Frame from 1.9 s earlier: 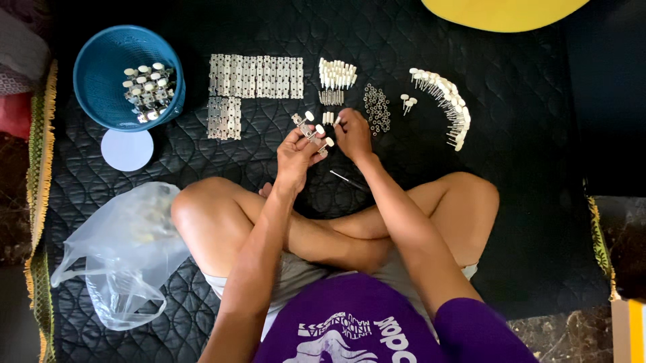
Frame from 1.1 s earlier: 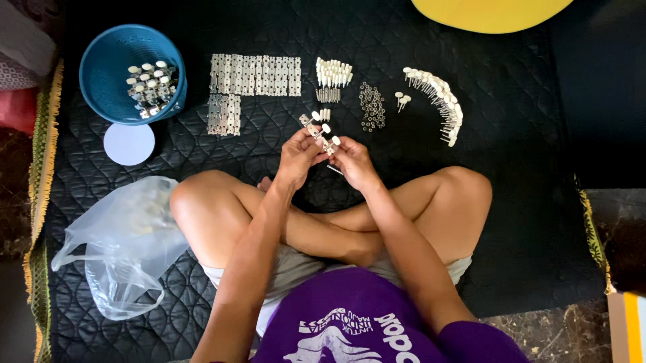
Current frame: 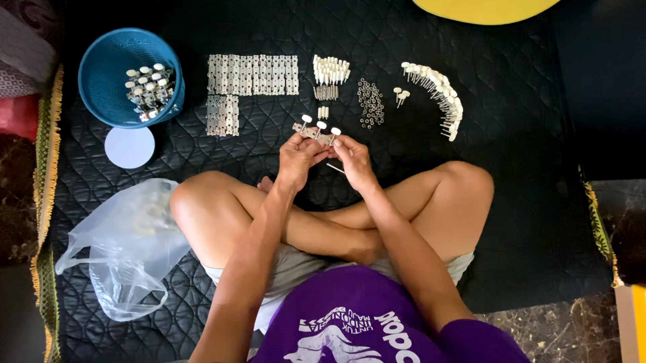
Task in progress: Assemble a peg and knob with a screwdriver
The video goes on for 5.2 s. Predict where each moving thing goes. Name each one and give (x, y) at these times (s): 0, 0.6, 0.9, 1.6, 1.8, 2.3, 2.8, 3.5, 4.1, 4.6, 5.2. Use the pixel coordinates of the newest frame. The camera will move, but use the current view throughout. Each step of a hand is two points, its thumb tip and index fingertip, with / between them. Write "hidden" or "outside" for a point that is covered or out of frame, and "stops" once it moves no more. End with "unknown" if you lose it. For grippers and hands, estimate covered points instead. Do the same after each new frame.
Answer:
three-knob guitar tuner assembly: (317, 133) (318, 135) (322, 134) (328, 151) (329, 154) (325, 150) (324, 150) (321, 147) stops
left hand: (324, 143)/(319, 131) (291, 130)/(316, 134) (299, 130)/(317, 138) (335, 155)/(333, 146) (334, 166)/(333, 150) (330, 157)/(327, 151) (328, 158)/(327, 152) (325, 156)/(323, 149) (325, 154)/(323, 146) (324, 152)/(323, 144) (322, 149)/(323, 141)
right hand: (335, 142)/(330, 139) (342, 134)/(333, 134) (345, 132)/(334, 132) (340, 137)/(336, 146) (338, 143)/(335, 150) (334, 142)/(331, 149) (350, 130)/(344, 135) (367, 126)/(370, 126) (368, 130)/(370, 130) (367, 130)/(371, 133) (324, 144)/(323, 145)

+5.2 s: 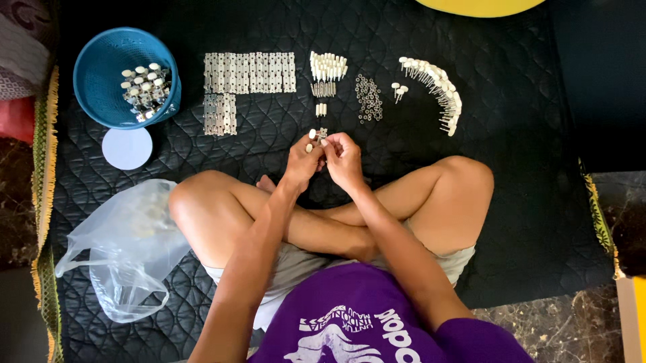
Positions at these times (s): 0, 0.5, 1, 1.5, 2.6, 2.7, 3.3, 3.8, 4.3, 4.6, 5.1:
three-knob guitar tuner assembly: (317, 141) (318, 142) (319, 147) (317, 158) stops
left hand: (323, 146)/(323, 138) (321, 145)/(319, 136) (321, 154)/(324, 148) (323, 158)/(327, 158) stops

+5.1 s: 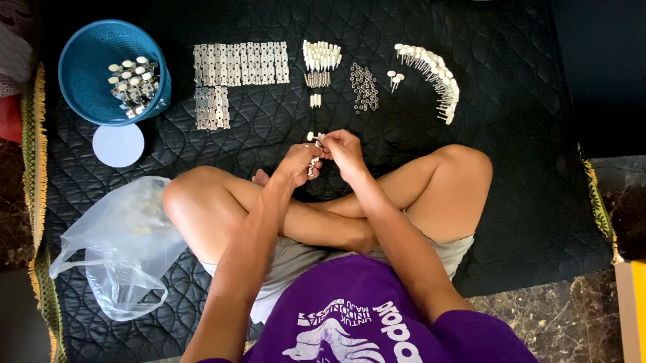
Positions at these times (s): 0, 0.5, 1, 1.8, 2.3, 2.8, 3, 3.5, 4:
black-handled screwdriver: hidden (343, 163) (351, 129) (330, 131) stops
right hand: (322, 140)/(324, 137) (340, 167)/(345, 154) (356, 136)/(353, 129) (339, 125)/(340, 132) (339, 127)/(340, 131) (343, 127)/(341, 134) (342, 126)/(340, 132) (342, 127)/(342, 132) (342, 133)/(346, 134)

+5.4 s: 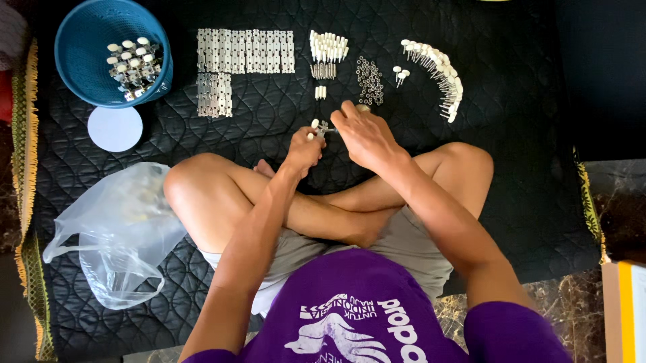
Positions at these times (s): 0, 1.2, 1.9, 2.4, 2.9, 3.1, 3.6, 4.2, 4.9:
three-knob guitar tuner assembly: (319, 132) (317, 128) (318, 127) (319, 129) (317, 125) (312, 126) (314, 126) (311, 130) (308, 125)
black-handled screwdriver: (335, 130) (344, 138) (345, 140) (340, 146) (336, 156) (335, 161) (339, 158) (333, 153) (328, 142)
left hand: (321, 143)/(317, 135) (316, 134)/(311, 121) (319, 134)/(313, 120) (322, 136)/(319, 124) (319, 134)/(315, 118) (315, 133)/(310, 117) (316, 132)/(313, 116) (310, 137)/(305, 118) (309, 132)/(304, 110)
right hand: (347, 131)/(344, 128) (347, 146)/(350, 136) (349, 145)/(354, 143) (341, 149)/(350, 151) (337, 157)/(345, 156) (341, 167)/(346, 164) (345, 165)/(351, 161) (335, 161)/(344, 164) (333, 147)/(335, 150)

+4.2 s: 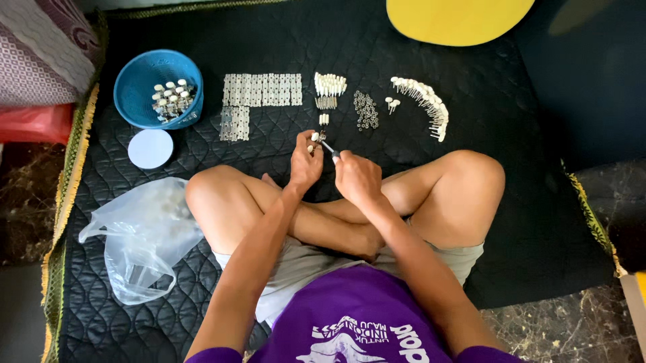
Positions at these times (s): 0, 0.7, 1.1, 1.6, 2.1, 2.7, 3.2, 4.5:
three-knob guitar tuner assembly: (317, 142) (314, 138) (309, 135) (325, 152) (329, 163) (330, 166) (331, 149) (329, 132)
black-handled screwdriver: (335, 153) (332, 151) (336, 151) (347, 166) hidden hidden hidden (343, 160)
left hand: (316, 148)/(311, 133) (315, 144)/(311, 126) (314, 141)/(313, 134) (320, 143)/(328, 145) (321, 144)/(333, 147) (315, 136)/(322, 138) (317, 135)/(319, 134) (317, 139)/(318, 129)
right hand: (337, 162)/(345, 166) (335, 153)/(338, 158) (339, 148)/(335, 158) (352, 154)/(351, 154) (342, 156)/(339, 152) (340, 157)/(335, 153) (341, 152)/(338, 146) (340, 140)/(336, 136)

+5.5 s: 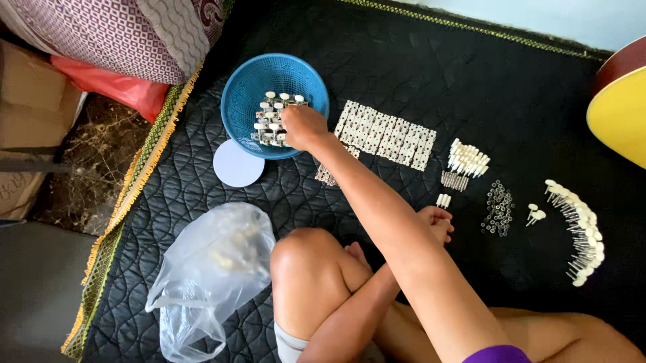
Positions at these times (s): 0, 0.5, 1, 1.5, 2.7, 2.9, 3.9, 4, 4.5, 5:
perforated metal tuner plate: (353, 153) (353, 153) (353, 153) (353, 153) (356, 169) (369, 176) (464, 228) (464, 234) (439, 232) (440, 216)
left hand: (447, 221)/(449, 216) (443, 222)/(445, 216) (435, 219)/(440, 216) (427, 218)/(431, 216) (324, 214)/(331, 214) (326, 216)/(334, 216) (454, 233)/(462, 221) (458, 236)/(466, 223) (442, 234)/(456, 229) (444, 223)/(452, 224)
right hand: (291, 130)/(292, 131) (286, 131)/(292, 127) (285, 119)/(287, 120) (413, 151)/(411, 152) (363, 169)/(362, 155) (364, 172)/(361, 162) (478, 258)/(474, 249) (476, 271)/(474, 260) (502, 276)/(498, 266) (534, 222)/(550, 203)

